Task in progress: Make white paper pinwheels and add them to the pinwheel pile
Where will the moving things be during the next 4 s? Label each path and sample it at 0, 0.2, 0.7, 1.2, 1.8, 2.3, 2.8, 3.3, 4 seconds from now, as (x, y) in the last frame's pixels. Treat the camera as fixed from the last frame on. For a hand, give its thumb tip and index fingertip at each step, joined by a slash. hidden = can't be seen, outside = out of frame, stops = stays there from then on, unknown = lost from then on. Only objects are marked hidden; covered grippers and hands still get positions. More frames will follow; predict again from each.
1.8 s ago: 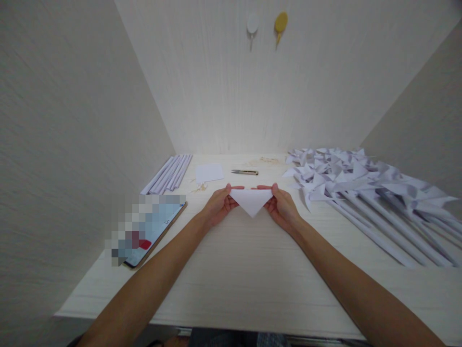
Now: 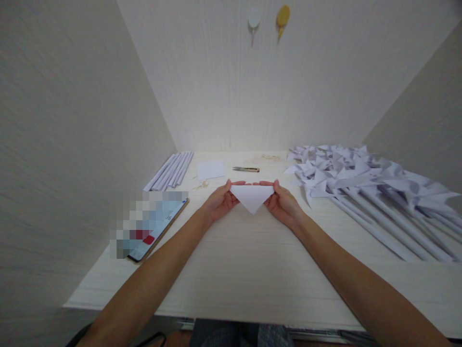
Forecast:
white square paper sheet: (252, 196) (252, 196) (251, 196) (251, 196) (251, 195) (251, 195) (252, 197) (258, 205) (258, 204)
left hand: (231, 180)/(244, 183) (230, 180)/(243, 184) (231, 181)/(243, 185) (231, 181)/(239, 184) (230, 180)/(235, 183) (231, 179)/(233, 182) (231, 176)/(239, 186) (248, 199)/(246, 207) (247, 199)/(245, 207)

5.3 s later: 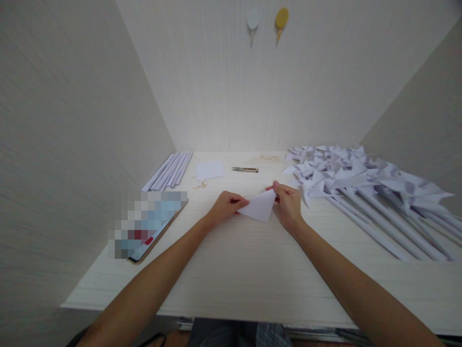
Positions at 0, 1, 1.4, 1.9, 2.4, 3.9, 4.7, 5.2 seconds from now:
white square paper sheet: (260, 206) (267, 206) (269, 202) (240, 195) (249, 222) (242, 198) (247, 190) (249, 193)
left hand: (250, 203)/(248, 211) (257, 203)/(245, 213) (246, 199)/(232, 208) (232, 181)/(232, 185) (252, 198)/(244, 209) (226, 179)/(237, 179) (228, 178)/(235, 179) (239, 190)/(240, 190)
right hand: (272, 182)/(267, 191) (277, 180)/(285, 195) (289, 176)/(292, 194) (257, 191)/(258, 197) (246, 207)/(255, 215) (255, 198)/(256, 198) (256, 192)/(248, 200) (262, 188)/(261, 202)

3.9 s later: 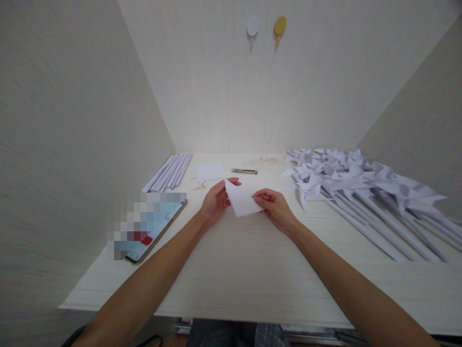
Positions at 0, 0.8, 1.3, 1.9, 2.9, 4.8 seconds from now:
white square paper sheet: (242, 200) (246, 192) (249, 194) (246, 199) (245, 200) (229, 187)
left hand: (226, 180)/(237, 180) (228, 179)/(234, 181) (238, 192)/(240, 191) (235, 183)/(238, 191) (245, 197)/(242, 191) (213, 175)/(214, 180)
right hand: (254, 200)/(255, 199) (255, 194)/(247, 201) (261, 189)/(260, 203) (256, 194)/(253, 195) (250, 204)/(249, 196) (263, 192)/(265, 182)

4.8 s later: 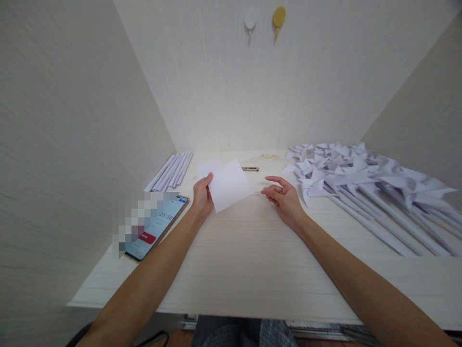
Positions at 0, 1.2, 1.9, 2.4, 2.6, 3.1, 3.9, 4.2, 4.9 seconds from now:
white square paper sheet: (230, 185) (244, 186) (246, 186) (245, 185) (246, 185) (249, 185) (255, 183) (247, 179) (249, 180)
left hand: (214, 174)/(215, 178) (231, 183)/(236, 180) (232, 182)/(234, 185) (229, 180)/(230, 184) (231, 183)/(230, 183) (230, 184)/(231, 187) (237, 192)/(236, 188) (232, 184)/(230, 185) (234, 183)/(231, 187)
right hand: (264, 189)/(266, 179) (262, 186)/(267, 197) (264, 186)/(267, 195) (263, 187)/(263, 194) (263, 187)/(264, 194) (268, 187)/(269, 184) (272, 187)/(275, 182) (268, 185)/(266, 181) (266, 185)/(271, 185)

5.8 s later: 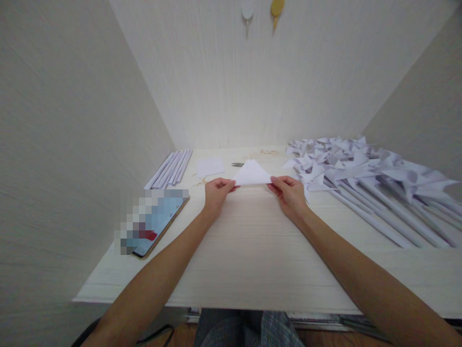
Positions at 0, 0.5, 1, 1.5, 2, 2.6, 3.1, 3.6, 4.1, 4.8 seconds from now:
white square paper sheet: (252, 174) (268, 176) (249, 189) (246, 190) (253, 185) (264, 176) (262, 175) (254, 177) (250, 194) (250, 196)
left hand: (236, 181)/(233, 185) (254, 188)/(251, 191) (253, 190)/(251, 193) (249, 186)/(246, 191) (255, 190)/(251, 200) (249, 193)/(248, 191) (245, 186)/(243, 192) (236, 182)/(234, 184) (235, 179)/(235, 180) (234, 177)/(237, 179)
right hand: (270, 177)/(277, 181) (265, 179)/(266, 180) (247, 197)/(247, 196) (252, 190)/(253, 189) (258, 184)/(260, 188) (269, 176)/(274, 180) (266, 178)/(269, 179) (264, 186)/(268, 188) (245, 201)/(248, 206) (245, 201)/(253, 212)

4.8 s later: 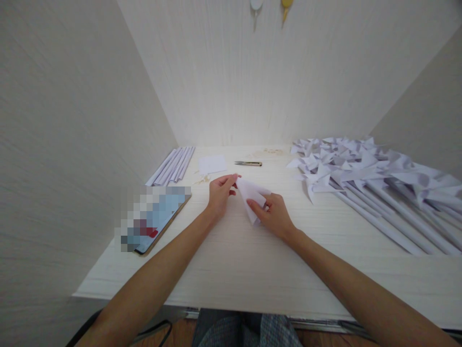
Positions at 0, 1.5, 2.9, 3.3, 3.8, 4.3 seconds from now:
left hand: (238, 176)/(240, 178) (236, 173)/(240, 177) (237, 175)/(240, 174) (235, 175)/(239, 174) (235, 175)/(240, 175) (221, 165)/(234, 172)
right hand: (248, 201)/(256, 212) (254, 196)/(261, 209) stops

